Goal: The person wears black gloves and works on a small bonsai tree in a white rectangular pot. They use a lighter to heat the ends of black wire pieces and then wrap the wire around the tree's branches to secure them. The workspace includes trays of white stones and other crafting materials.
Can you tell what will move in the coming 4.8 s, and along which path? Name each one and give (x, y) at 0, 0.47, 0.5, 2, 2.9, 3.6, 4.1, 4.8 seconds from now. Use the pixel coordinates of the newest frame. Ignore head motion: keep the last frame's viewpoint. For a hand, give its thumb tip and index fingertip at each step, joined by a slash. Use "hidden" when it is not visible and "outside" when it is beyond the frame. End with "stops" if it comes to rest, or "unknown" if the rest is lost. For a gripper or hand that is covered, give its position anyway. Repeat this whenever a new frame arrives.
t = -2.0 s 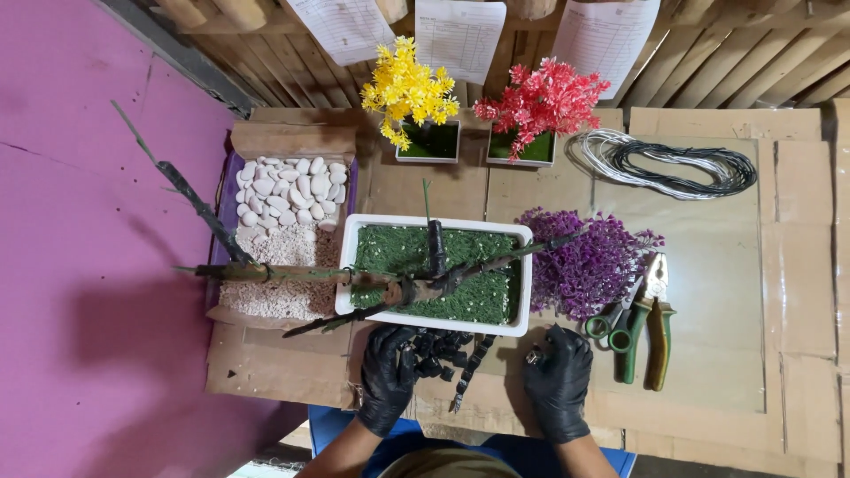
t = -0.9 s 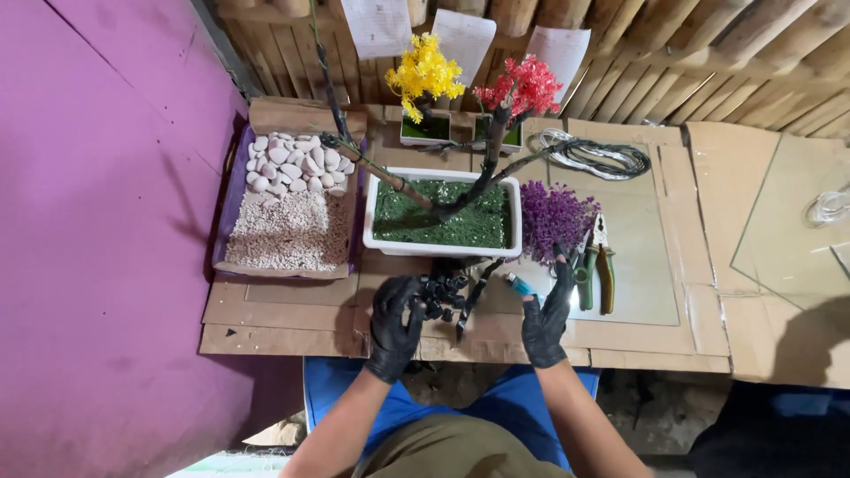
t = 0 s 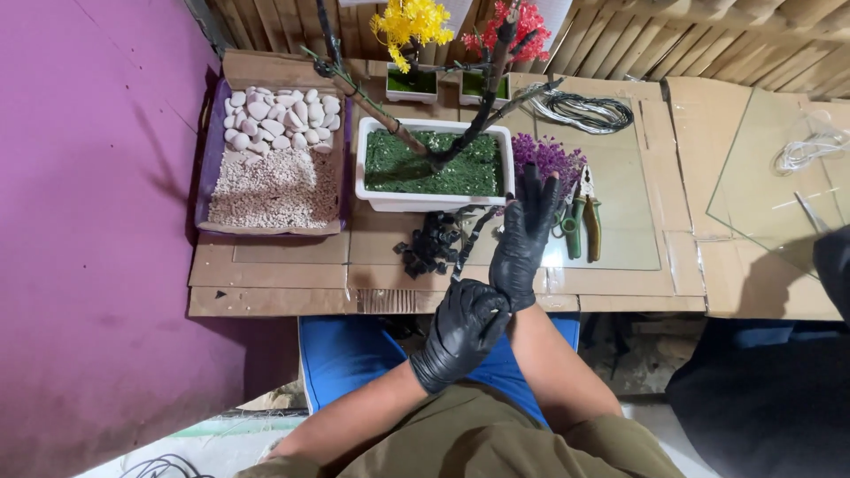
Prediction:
short black wrapping strip: hidden hidden hidden hidden (483, 255) (518, 238) (505, 236) (489, 213)
left hand: (509, 308)/(504, 300) (515, 325)/(514, 311) (512, 324)/(512, 310) (418, 280)/(438, 269) (473, 238)/(465, 235) (457, 217)/(459, 205) (501, 240)/(501, 227) (491, 206)/(484, 199)
right hand: (511, 198)/(558, 176) (565, 212)/(545, 189) (565, 214)/(549, 190) (495, 205)/(504, 207) (489, 268)/(491, 269) (524, 247)/(532, 233) (499, 246)/(507, 223) (489, 226)/(488, 211)

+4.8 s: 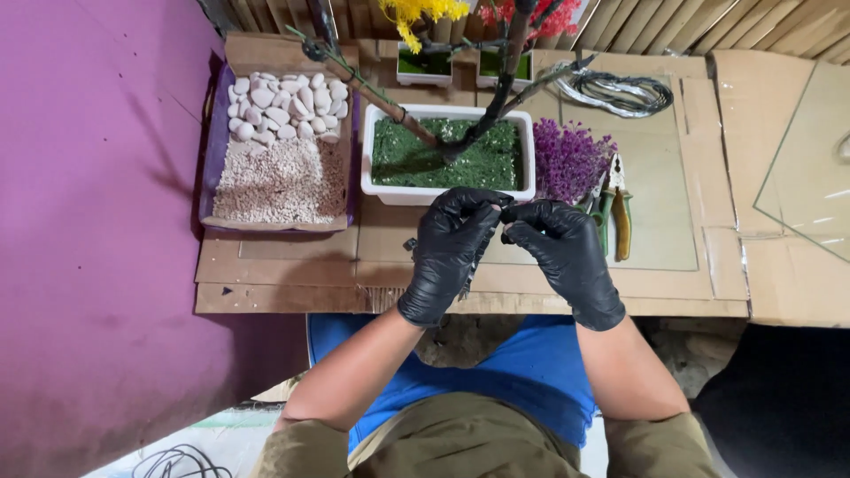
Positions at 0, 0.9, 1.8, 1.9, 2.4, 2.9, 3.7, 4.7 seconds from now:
short black wrapping strip: (505, 212) (520, 85) (537, 88) (539, 88) (542, 78) (550, 54) (547, 34) hidden
left hand: (507, 205)/(499, 198) (497, 79)/(487, 68) (519, 69)/(507, 52) (512, 69)/(504, 53) (513, 46)/(502, 21) (522, 57)/outside (523, 59)/outside (515, 54)/(479, 40)
right hand: (504, 227)/(504, 210) (535, 105)/(547, 89) (559, 99)/(563, 90) (558, 97)/(564, 89) (561, 92)/(568, 84) (565, 64)/(571, 49) (527, 31)/(530, 22) (500, 34)/(453, 20)

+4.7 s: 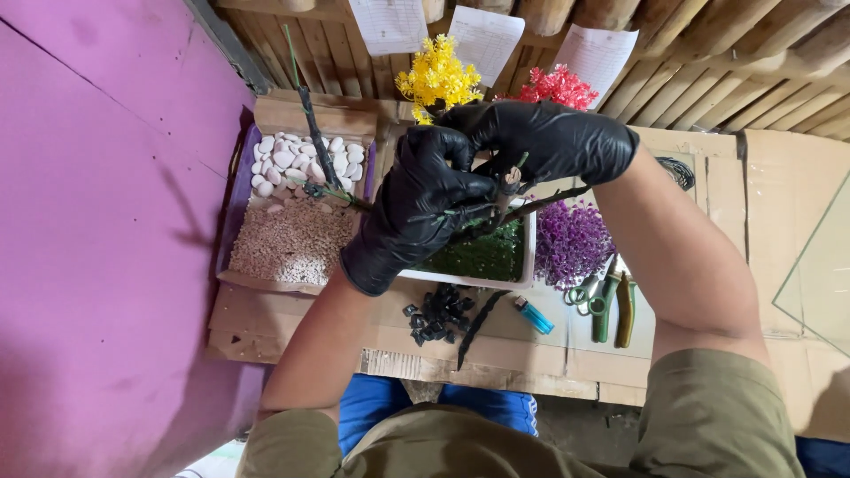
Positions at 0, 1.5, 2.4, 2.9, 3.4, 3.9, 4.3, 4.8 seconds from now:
short black wrapping strip: hidden hidden hidden (493, 236) (504, 232) (522, 221) (526, 210) (528, 210)
left hand: (502, 194)/(469, 178) (490, 194)/(468, 175) (495, 197)/(467, 181) (490, 211)/(463, 206) (493, 222)/(481, 194) (500, 224)/(477, 203) (494, 226)/(484, 207) (490, 232)/(484, 222)
right hand: (476, 209)/(438, 177) (462, 224)/(440, 210) (464, 232)/(456, 230) (500, 243)/(493, 241) (523, 235)/(519, 234) (562, 217)/(554, 207) (532, 231)/(633, 147) (550, 196)/(553, 193)

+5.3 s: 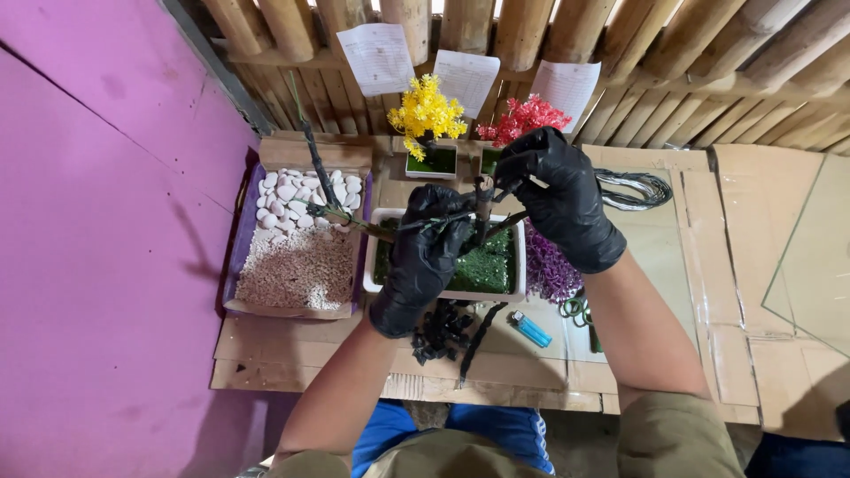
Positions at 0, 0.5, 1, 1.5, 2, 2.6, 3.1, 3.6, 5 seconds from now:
short black wrapping strip: (505, 191) (482, 189) (478, 200) (485, 219) (479, 223) (473, 230) (471, 238) (476, 226) (492, 216)
left hand: (475, 217)/(461, 198) (480, 206)/(489, 202) (470, 199)/(469, 193) (471, 212)/(465, 198) (476, 226)/(462, 220) (470, 237)/(460, 231) (469, 246)/(463, 245) (472, 218)/(458, 201) (480, 226)/(476, 205)
right hand: (494, 171)/(496, 173) (447, 184)/(443, 177) (431, 202)/(426, 196) (494, 133)/(488, 110) (517, 254)/(522, 255) (465, 228)/(478, 220) (458, 231)/(473, 223) (477, 224)/(488, 225) (488, 217)/(498, 201)

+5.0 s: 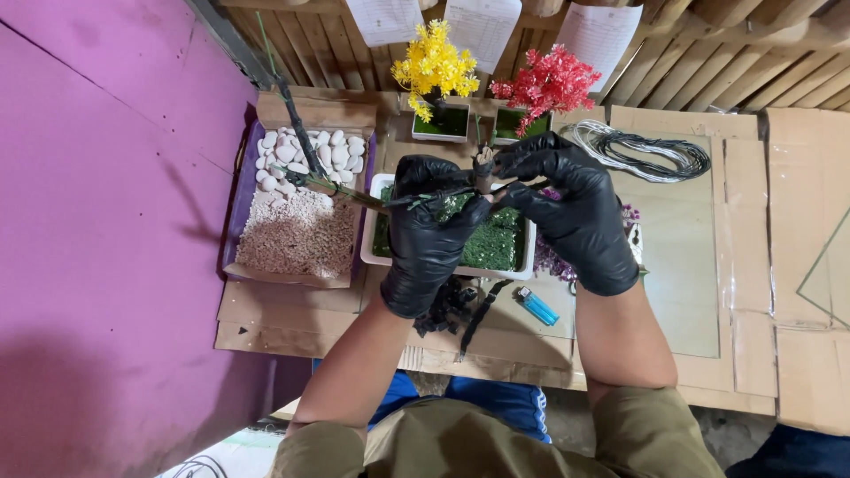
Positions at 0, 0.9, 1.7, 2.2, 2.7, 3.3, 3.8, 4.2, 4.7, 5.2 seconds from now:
short black wrapping strip: (494, 189) (498, 178) (485, 178) (480, 177) (481, 181) (483, 179) (479, 186) stops
left hand: (480, 200)/(478, 175) (480, 189)/(457, 169) (451, 180)/(461, 172) (473, 186)/(471, 157) (480, 176)/(478, 152) (476, 181)/(458, 166) (462, 188)/(452, 181) (428, 197)/(421, 187) (463, 177)/(462, 150) (469, 182)/(464, 157)
right hand: (487, 191)/(500, 172) (505, 169)/(513, 165) (479, 171)/(489, 166) (448, 179)/(444, 164) (453, 175)/(438, 100) (461, 156)/(465, 92) (476, 192)/(489, 169) (469, 193)/(478, 161) (469, 199)/(471, 170) (468, 197)/(468, 171)

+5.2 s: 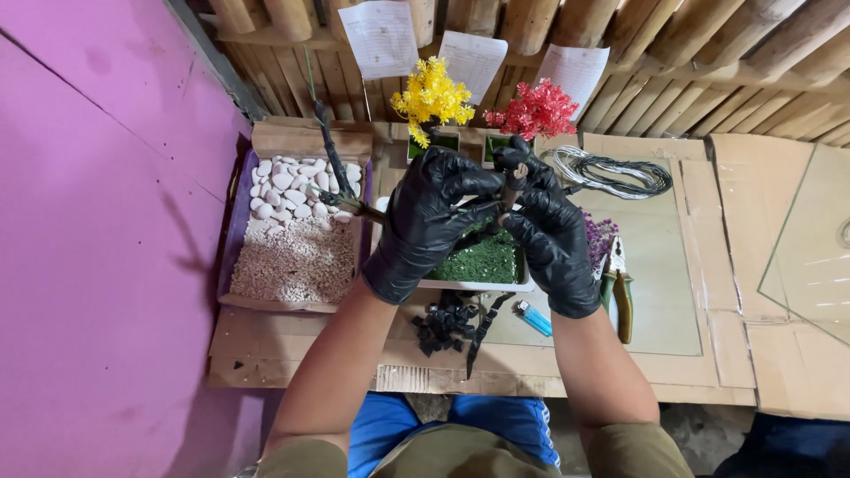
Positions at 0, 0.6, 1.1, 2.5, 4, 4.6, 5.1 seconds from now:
blue lighter: (534, 317) hidden hidden (525, 305) (520, 240) (516, 231) (543, 256)
left hand: (495, 199)/(493, 176) (510, 199)/(515, 164) (495, 187)/(511, 182) (508, 198)/(511, 187) (499, 222)/(498, 195) (502, 209)/(499, 194) (518, 208)/(500, 192)
right hand: (500, 212)/(498, 189) (488, 215)/(520, 209) (498, 211)/(513, 212) (524, 315)/(526, 310) (504, 232)/(514, 232) (504, 231)/(518, 233) (519, 256)/(542, 253)

